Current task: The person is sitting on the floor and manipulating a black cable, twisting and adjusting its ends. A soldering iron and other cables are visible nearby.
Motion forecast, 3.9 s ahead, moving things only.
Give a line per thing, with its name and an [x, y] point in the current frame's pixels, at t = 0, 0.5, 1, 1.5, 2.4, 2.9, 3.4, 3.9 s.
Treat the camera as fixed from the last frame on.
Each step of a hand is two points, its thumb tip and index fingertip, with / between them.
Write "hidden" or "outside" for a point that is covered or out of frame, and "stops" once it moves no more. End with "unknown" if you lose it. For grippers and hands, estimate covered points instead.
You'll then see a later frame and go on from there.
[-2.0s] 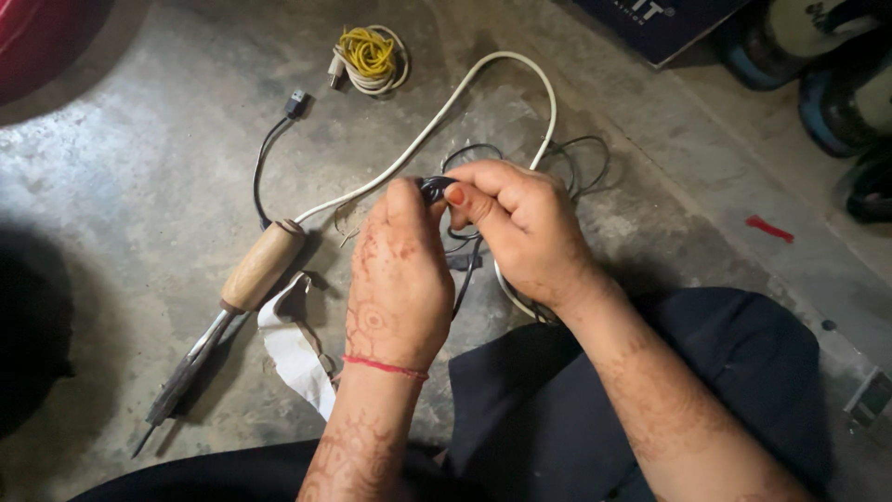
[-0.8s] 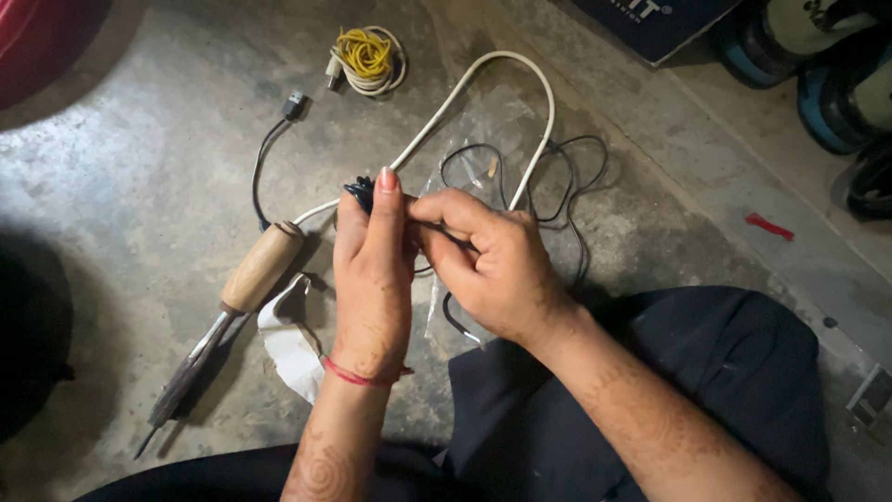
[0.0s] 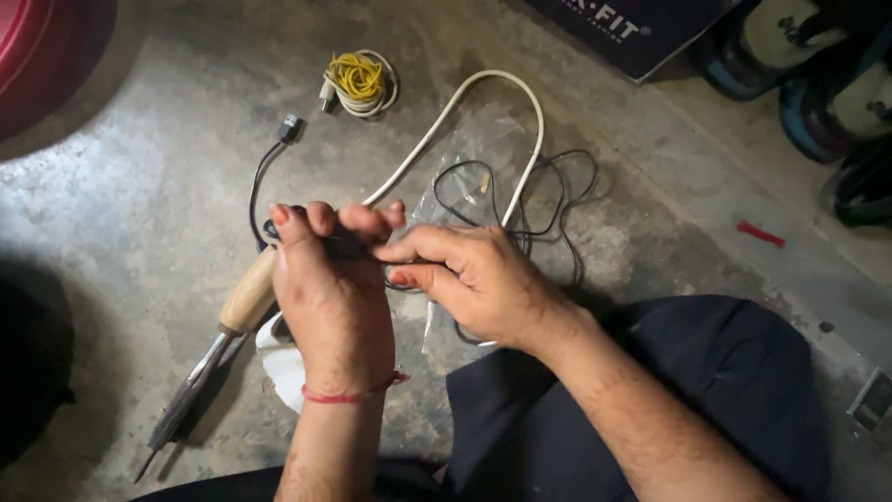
black cable: [339, 245] [304, 246] [301, 202] [333, 209] [419, 204] [426, 217] [426, 213] [426, 206]
left hand: [270, 214]/[332, 230] [157, 194]/[244, 233] [285, 170]/[334, 202] [291, 170]/[343, 218] [444, 221]/[424, 191] [450, 236]/[418, 195] [423, 241]/[426, 190] [413, 221]/[422, 195]
right hand: [400, 274]/[386, 256] [475, 247]/[462, 244] [422, 268]/[397, 168] [382, 257]/[370, 183] [485, 154]/[455, 151] [502, 157]/[474, 158] [485, 158]/[487, 153] [481, 177]/[461, 165]

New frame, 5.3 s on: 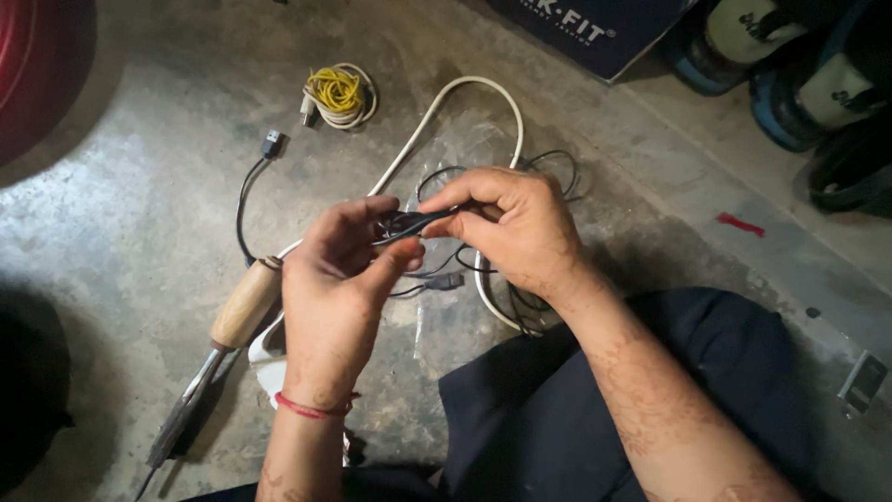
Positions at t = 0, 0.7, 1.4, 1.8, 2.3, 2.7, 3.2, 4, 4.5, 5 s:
black cable: [408, 224] [405, 220] [418, 217] [423, 212] [423, 212] [427, 205] [411, 200] [391, 241] [385, 237] [388, 214]
left hand: [412, 243]/[393, 204] [380, 214]/[377, 194] [395, 218]/[391, 194] [408, 232]/[392, 194] [406, 231]/[389, 192] [398, 218]/[390, 191] [401, 213]/[388, 183] [372, 237]/[370, 218] [372, 232]/[366, 219] [373, 193]/[366, 185]
right hand: [443, 220]/[427, 205] [415, 249]/[395, 186] [441, 217]/[409, 185] [435, 226]/[408, 190] [432, 225]/[407, 192] [417, 222]/[406, 190] [428, 198]/[409, 185] [409, 234]/[395, 220] [401, 232]/[390, 218] [402, 201]/[388, 192]

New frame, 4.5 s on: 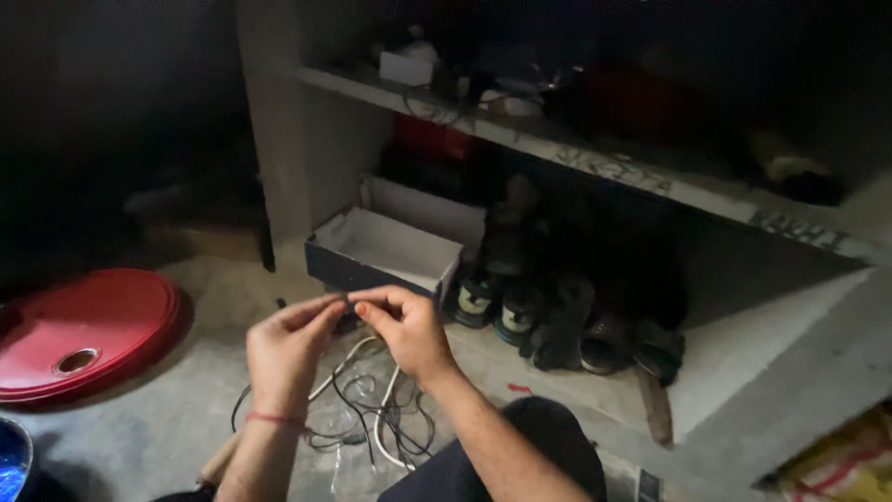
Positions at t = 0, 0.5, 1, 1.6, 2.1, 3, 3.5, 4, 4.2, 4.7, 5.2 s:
black cable: [348, 312] [351, 293] [349, 289] [382, 282] [393, 264] [409, 276] [407, 273] [403, 276] [398, 279] [387, 270] [386, 281]
left hand: [338, 307]/[336, 298] [338, 275]/[336, 270] [340, 268]/[339, 249] [365, 280]/[367, 265] [393, 283]/[372, 235] [417, 318]/[395, 248] [386, 288]/[389, 260] [379, 284]/[378, 259] [377, 282]/[360, 242] [360, 267]/[350, 246] [351, 270]/[347, 259]
right hand: [361, 308]/[354, 297] [362, 283]/[353, 276] [364, 285]/[356, 274] [398, 283]/[391, 260] [416, 265]/[406, 244] [436, 258]/[423, 247] [432, 266]/[416, 255] [422, 284]/[415, 267] [418, 286]/[411, 272] [426, 267]/[417, 255] [391, 309]/[403, 266]

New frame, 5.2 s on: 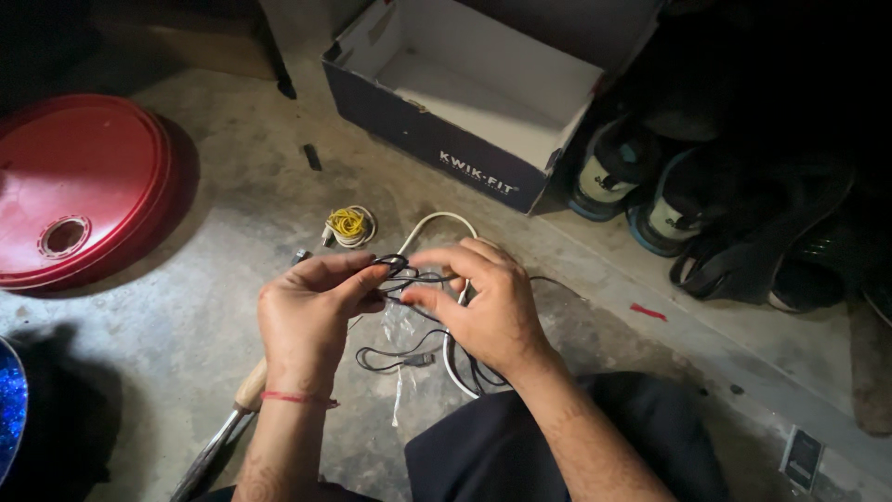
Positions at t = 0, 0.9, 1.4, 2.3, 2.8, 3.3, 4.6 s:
black cable: [401, 276] [421, 269] [421, 270] [444, 281] [406, 252] [393, 257] [401, 282]
left hand: [371, 266]/[368, 258] [425, 304]/[409, 252] [407, 281]/[406, 258] [431, 300]/[429, 258] [390, 262]/[378, 231] [381, 257]/[370, 239] [381, 269]/[381, 246]
right hand: [405, 300]/[416, 260] [446, 267]/[440, 250] [434, 274]/[428, 257] [475, 238]/[472, 226] [415, 294]/[398, 283] [409, 309]/[399, 308] [425, 280]/[421, 268]

